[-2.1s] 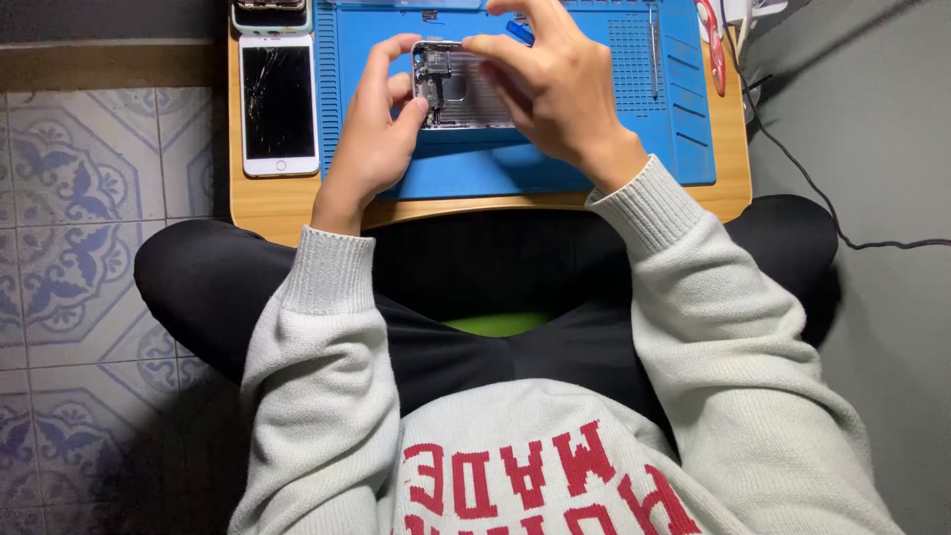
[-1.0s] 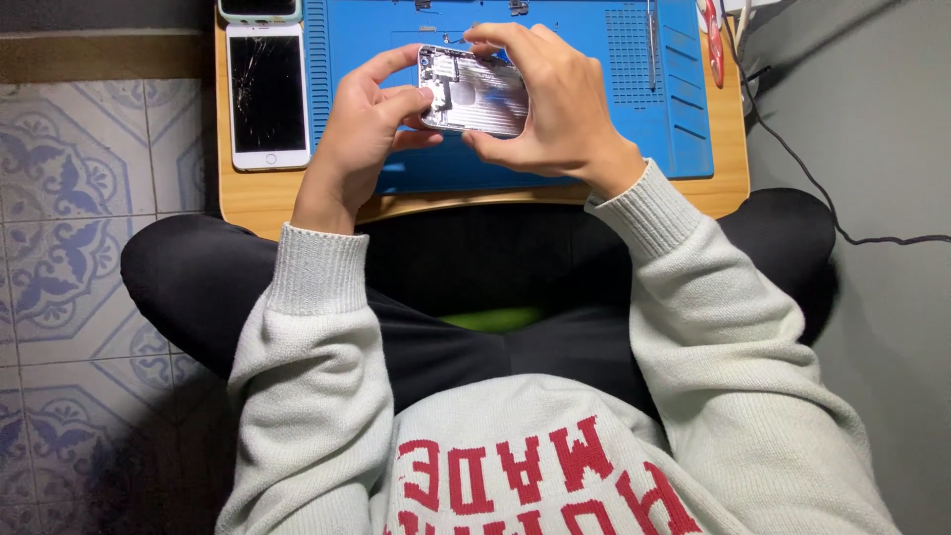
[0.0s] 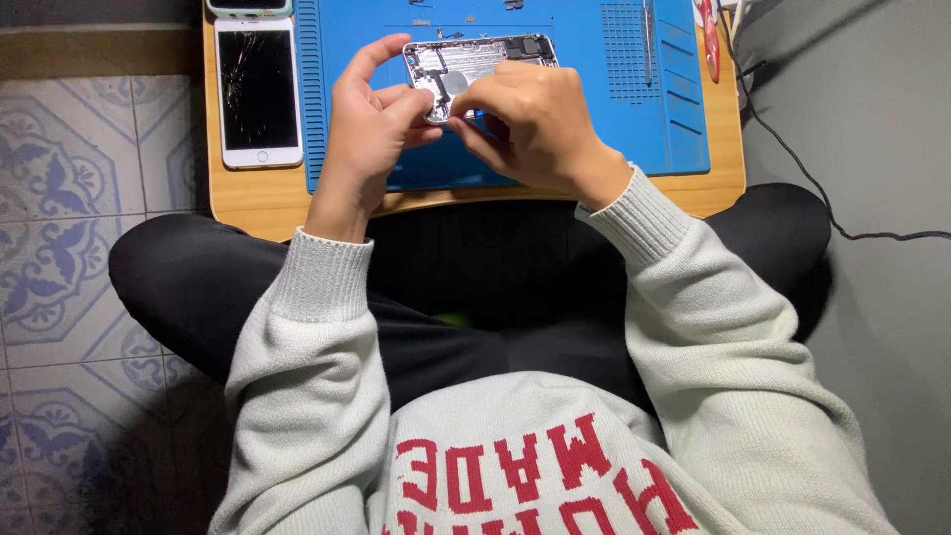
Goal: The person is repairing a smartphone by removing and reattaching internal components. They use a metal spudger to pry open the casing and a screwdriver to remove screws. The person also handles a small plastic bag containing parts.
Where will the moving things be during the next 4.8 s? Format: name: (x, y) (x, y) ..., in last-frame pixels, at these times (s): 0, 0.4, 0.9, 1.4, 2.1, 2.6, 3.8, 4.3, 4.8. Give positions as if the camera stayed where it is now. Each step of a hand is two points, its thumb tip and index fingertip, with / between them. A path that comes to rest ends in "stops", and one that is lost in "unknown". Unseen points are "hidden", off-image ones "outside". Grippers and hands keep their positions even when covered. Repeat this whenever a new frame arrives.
open silver phone housing: (478, 71) (480, 72) (488, 73) (490, 69) (487, 76) (478, 95) (470, 112) stops
blue plastic pry tool: hidden (477, 119) (474, 122) (465, 126) (466, 129) (508, 83) (526, 76) (523, 74) (527, 67)
left hand: (430, 96)/(411, 42) (432, 98)/(411, 45) (438, 101)/(423, 46) (426, 104)/(410, 44) (426, 106)/(416, 43) (420, 108)/(416, 48) (409, 75)/(414, 41) stops
right hand: (450, 116)/(462, 118) (452, 118)/(460, 115) (457, 120)/(458, 122) (443, 120)/(456, 124) (444, 124)/(456, 120) (476, 88)/(476, 75) (488, 72)/(490, 80) stops

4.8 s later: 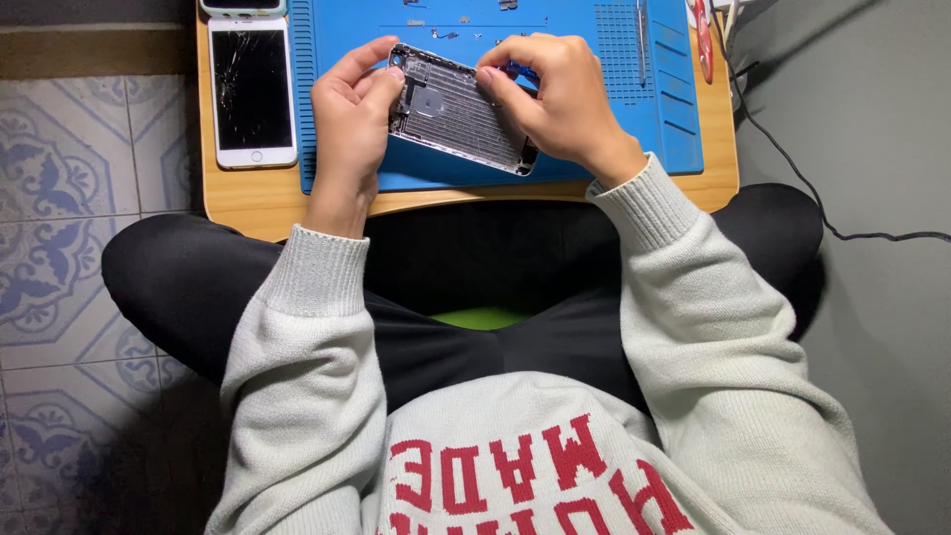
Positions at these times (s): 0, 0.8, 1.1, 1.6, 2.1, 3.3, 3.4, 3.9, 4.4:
open silver phone housing: (462, 111) (451, 106) (434, 85) (464, 80) (462, 86) (464, 97) stops
blue plastic pry tool: (520, 70) (520, 70) hidden hidden hidden hidden hidden hidden outside
left hand: (401, 73)/(400, 40) (384, 72)/(382, 53) (360, 74)/(355, 60) (390, 67)/(372, 46) (426, 125)/(398, 85) (422, 67)/(380, 133) (422, 65)/(383, 133) (451, 82)/(421, 142) (437, 80)/(411, 140)
right hand: (480, 69)/(481, 78) (476, 61)/(475, 54) (462, 156)/(463, 50) (494, 126)/(506, 71) (496, 129)/(505, 77) outside outside outside outside

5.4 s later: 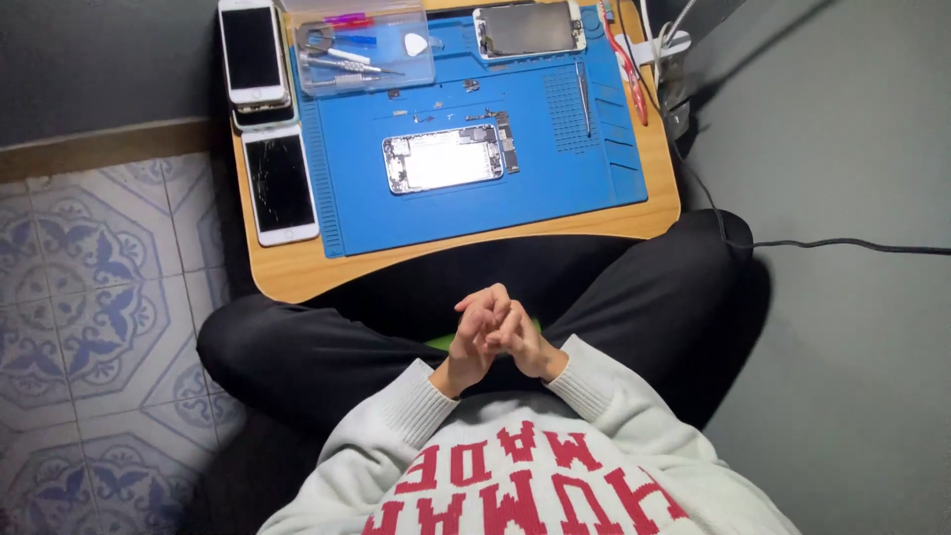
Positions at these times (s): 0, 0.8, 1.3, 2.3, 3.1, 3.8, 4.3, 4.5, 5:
left hand: (479, 310)/(501, 320) (533, 353)/(543, 328) (513, 338)/(526, 333) (517, 362)/(532, 347) (514, 312)/(534, 335) (538, 352)/(516, 374) (552, 388)/(544, 409) (461, 363)/(482, 377) (501, 368)/(538, 341)
right hand: (482, 321)/(479, 344) (495, 341)/(506, 351) (502, 360)/(490, 355) (503, 367)/(495, 362) (458, 341)/(446, 314) (529, 262)/(446, 324) (510, 340)/(474, 374) (533, 334)/(514, 346) (483, 383)/(510, 420)

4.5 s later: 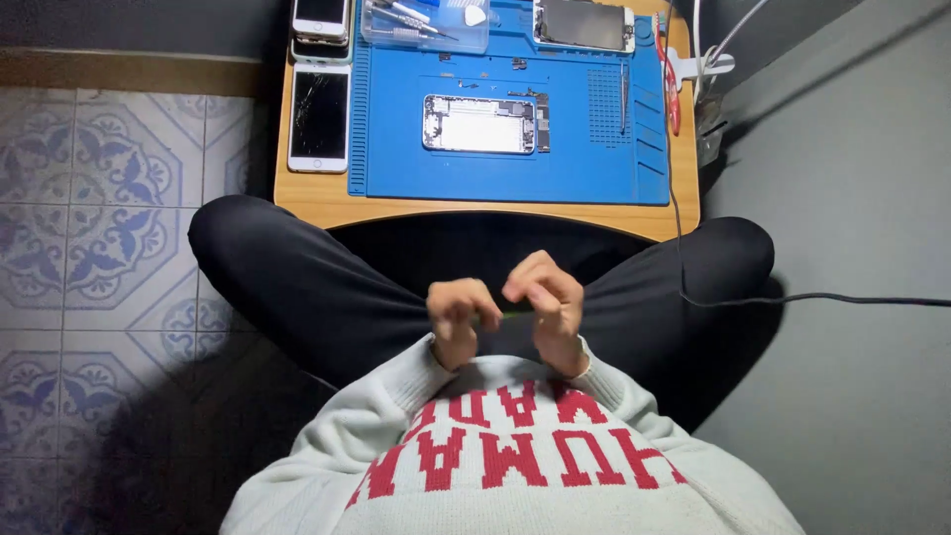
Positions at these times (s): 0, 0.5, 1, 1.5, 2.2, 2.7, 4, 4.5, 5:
drink cup with straw in clear plastic bag: (712, 140) (712, 140) (712, 140) (712, 140) (712, 140) (712, 140) (714, 130) (782, 168) (692, 250)
left hand: (457, 305)/(473, 334) (495, 318)/(536, 308) (486, 317)/(535, 293) (482, 318)/(538, 287) (486, 269)/(517, 301) (483, 258)/(493, 273) (383, 179)/(389, 199) (391, 187)/(390, 206) (395, 195)/(393, 216)
right hand: (533, 287)/(512, 302) (473, 343)/(492, 388) (491, 329)/(485, 362) (486, 329)/(482, 325) (490, 346)/(488, 318) (727, 417)/(690, 396) (688, 162)/(713, 127) (755, 185)/(824, 151) unknown

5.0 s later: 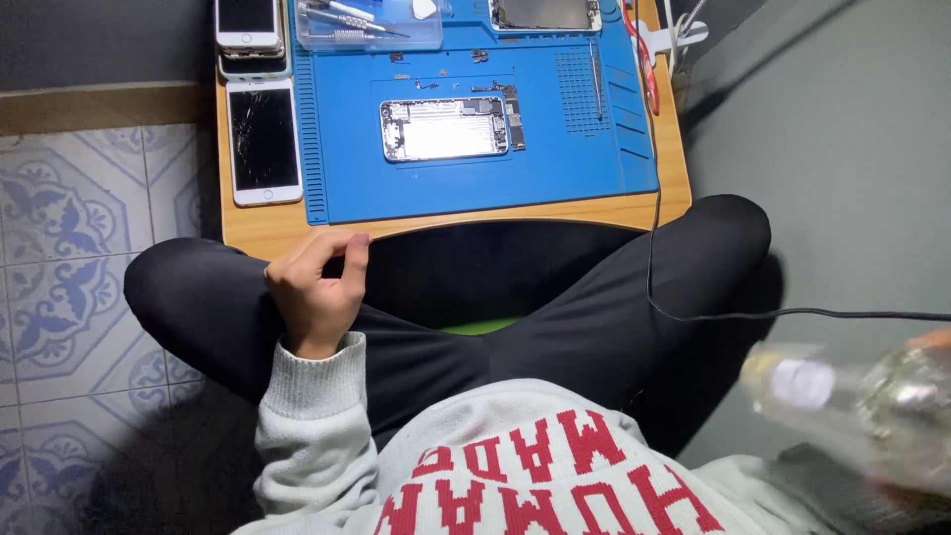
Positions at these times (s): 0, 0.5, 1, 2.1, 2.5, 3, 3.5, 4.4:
drink cup with straw in clear plastic bag: (717, 229) (565, 452) (583, 473) (584, 446) (586, 442) (584, 443) (579, 437) (834, 290)

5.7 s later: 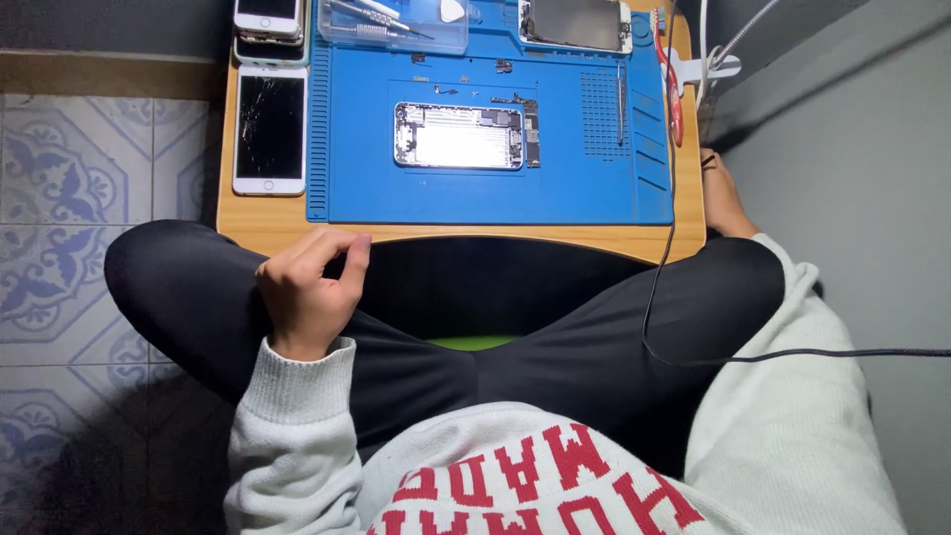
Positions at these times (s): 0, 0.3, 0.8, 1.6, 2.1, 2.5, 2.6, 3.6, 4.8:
drink cup with straw in clear plastic bag: (706, 155) (705, 166) (730, 164) (730, 164) (730, 164) hidden hidden hidden hidden
black cable: (675, 363) (675, 363) (675, 363) (756, 334) (875, 293) (820, 318) stops
metal tweezers: (620, 106) (620, 106) (620, 106) (620, 106) (620, 106) (620, 106) (620, 106) hidden (650, 54)
left hand: (363, 231)/(363, 256) (365, 235)/(364, 259) (375, 245)/(370, 261) (377, 244)/(373, 267) (379, 241)/(374, 261) (385, 247)/(376, 268) (396, 249)/(389, 263) (406, 159)/(401, 153) (407, 158)/(401, 155)
right hand: (673, 178)/(708, 138) (683, 190)/(726, 147) (788, 294)/(786, 269) (736, 284)/(737, 288) (891, 268)/(871, 265) (802, 348)/(811, 382) (686, 346)/(710, 361) (616, 89)/(625, 87) (623, 53)/(616, 67)

